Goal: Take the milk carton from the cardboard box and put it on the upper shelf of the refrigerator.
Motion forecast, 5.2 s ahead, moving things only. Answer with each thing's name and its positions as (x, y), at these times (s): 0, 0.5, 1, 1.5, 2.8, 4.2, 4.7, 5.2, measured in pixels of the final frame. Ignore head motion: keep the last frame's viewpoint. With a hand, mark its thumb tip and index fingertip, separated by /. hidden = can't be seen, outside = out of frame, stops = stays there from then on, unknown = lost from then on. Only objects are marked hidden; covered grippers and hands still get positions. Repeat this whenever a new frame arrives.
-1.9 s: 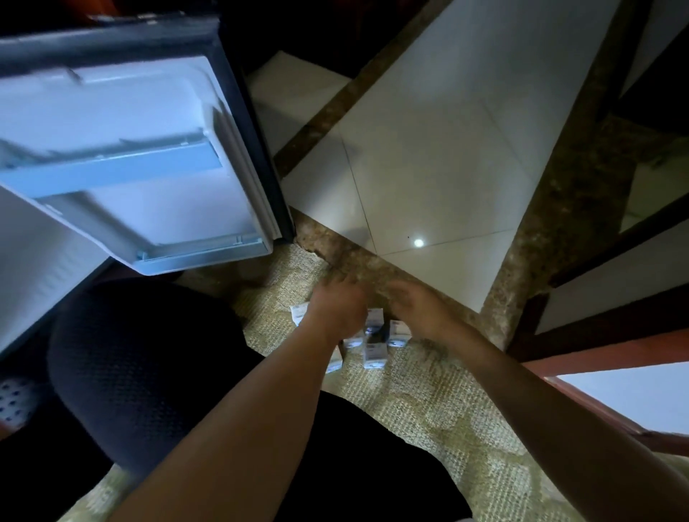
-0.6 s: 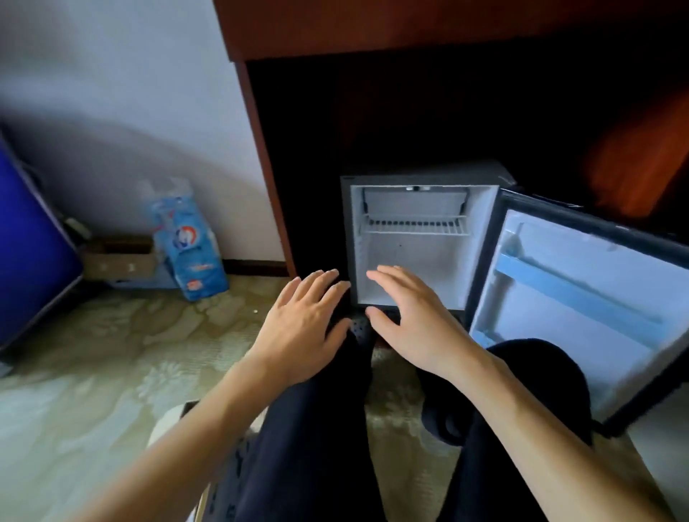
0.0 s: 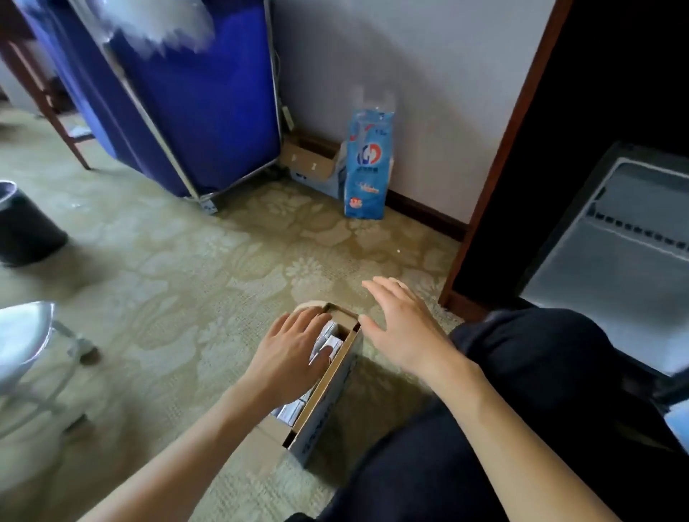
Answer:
blue and white milk carton: hidden (285, 410) (289, 407) (291, 408) (409, 282) (644, 221) (640, 214) (640, 208)
blue and white milk carton: hidden (298, 387) (297, 391) (300, 395) (441, 282) (671, 232) (669, 226) (666, 220)
left hand: (334, 344)/(332, 310) (287, 405)/(280, 388) (288, 413)/(277, 415) (288, 416)/(282, 416) (414, 289)/(411, 267) (631, 229)/(650, 209) (635, 226)/(633, 207) (624, 226)/(632, 207)
right hand: (362, 308)/(364, 273) (298, 365)/(296, 344) (301, 401)/(293, 382) (306, 403)/(295, 387) (439, 283)/(428, 262) (660, 241)/(680, 221) (655, 232)/(681, 217) (651, 230)/(671, 219)

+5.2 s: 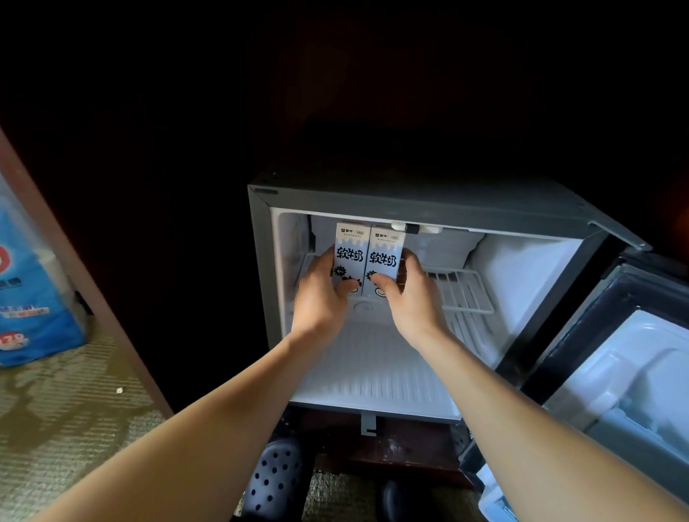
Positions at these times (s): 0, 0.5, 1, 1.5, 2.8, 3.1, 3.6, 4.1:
blue and white milk carton: (350, 258) (349, 248) stops
blue and white milk carton: (383, 262) (380, 250) (375, 246) stops
left hand: (348, 281)/(347, 254) (349, 266)/(344, 248) (343, 266)/(340, 250) (339, 310)/(323, 269) unknown
right hand: (376, 277)/(389, 257) (369, 264)/(378, 254) (365, 266)/(378, 256) (377, 304)/(398, 268) unknown

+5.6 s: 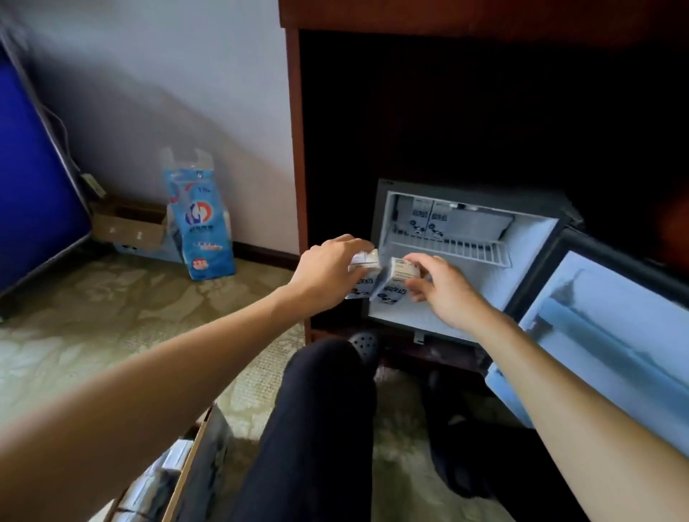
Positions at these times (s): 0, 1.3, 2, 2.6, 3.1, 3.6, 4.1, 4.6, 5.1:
blue and white milk carton: (364, 274) (453, 231) (460, 227) stops
blue and white milk carton: (397, 281) (475, 236) (481, 231) stops
left hand: (369, 264)/(374, 241) (450, 239)/(443, 231) (452, 236)/(448, 233) (443, 232)/(442, 238) (450, 243)/(445, 237) (423, 265)/(417, 244) (260, 324)/(258, 296) (127, 473)/(127, 444) outside/(123, 513)
right hand: (410, 280)/(401, 261) (472, 238)/(480, 230) (476, 240)/(485, 233) (470, 239)/(479, 231) (469, 247)/(475, 246) (442, 262)/(441, 247) (285, 307)/(277, 285) (151, 409)/(141, 393) (160, 471)/(152, 454)

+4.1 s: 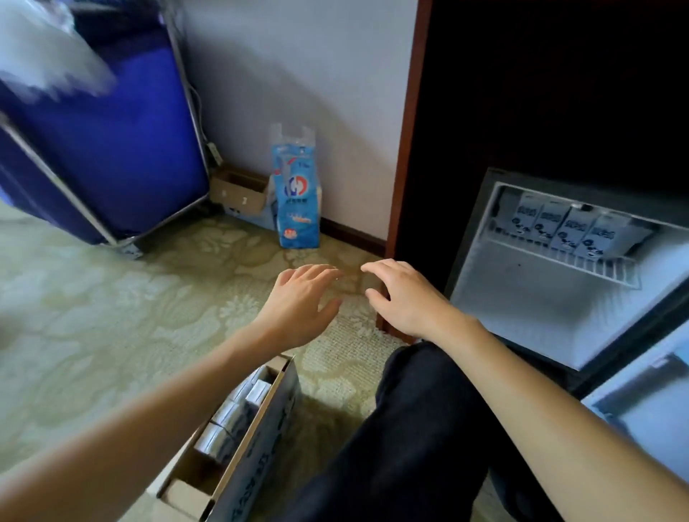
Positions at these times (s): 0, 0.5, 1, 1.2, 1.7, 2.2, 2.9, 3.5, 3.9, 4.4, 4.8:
blue and white milk carton: (214, 442) (214, 442) (214, 442) (212, 436) (220, 442) (213, 457) (208, 464) (189, 442) (229, 368) (376, 296) (464, 291)
blue and white milk carton: (229, 417) (229, 417) (229, 417) (229, 417) (229, 417) (229, 417) (229, 425) (219, 412) (281, 339) (413, 293) (494, 300)
blue and white milk carton: (257, 394) (257, 394) (250, 394) (248, 394) (243, 418) (232, 438) (231, 443) (231, 443) (231, 443) hidden hidden
left hand: (341, 297)/(342, 270) (216, 399)/(218, 376) (212, 452)/(206, 431) (217, 456)/(207, 432) (211, 455)/(207, 446) (209, 463)/(203, 449) (203, 471)/(198, 456) (188, 450)/(184, 427) (227, 373)/(227, 346) (382, 291)/(382, 274) (474, 287)/(474, 272)
right hand: (368, 285)/(362, 262) (239, 352)/(232, 336) (236, 406)/(232, 390) (242, 416)/(238, 395) (248, 406)/(240, 399) (233, 429)/(230, 412) (238, 423)/(217, 410) (221, 407)/(214, 393) (286, 335)/(279, 320) (423, 294)/(417, 279) (494, 298)/(495, 284)

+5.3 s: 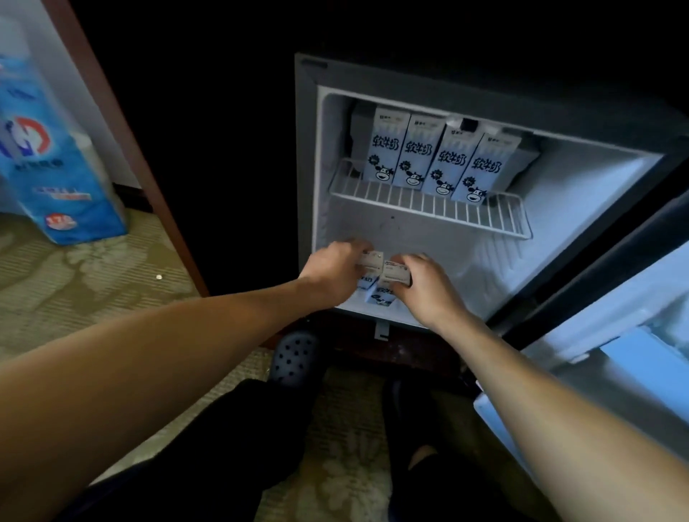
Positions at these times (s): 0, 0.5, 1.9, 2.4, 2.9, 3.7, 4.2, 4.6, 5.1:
blue and white milk carton: (368, 270) (367, 251) (365, 241) stops
blue and white milk carton: (390, 282) (383, 256) (381, 246) stops
left hand: (357, 265)/(369, 250) (349, 252)/(367, 231) (357, 240)/(364, 221) (358, 264)/(367, 229) (322, 327)/(331, 255) unknown
right hand: (393, 285)/(393, 260) (388, 252)/(388, 233) (387, 238)/(386, 222) (392, 258)/(398, 232) (353, 314)/(358, 260) outside outside outside outside

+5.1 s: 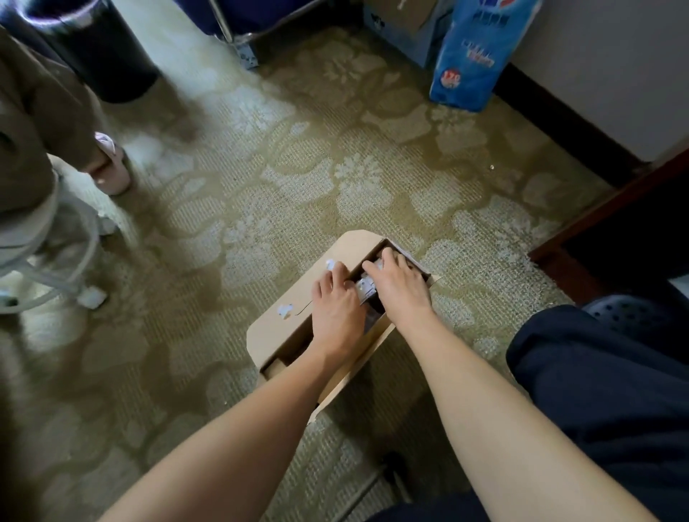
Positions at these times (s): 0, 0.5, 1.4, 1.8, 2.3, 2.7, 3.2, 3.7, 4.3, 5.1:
blue and white milk carton: (362, 288) (365, 290) outside outside outside outside outside outside outside outside
blue and white milk carton: (375, 274) (384, 287) outside outside outside outside outside outside outside outside
left hand: (368, 302)/(348, 297) (362, 302)/(353, 280) outside outside outside outside outside outside outside outside
right hand: (382, 278)/(373, 266) (402, 295)/(388, 276) outside outside outside outside outside outside outside outside

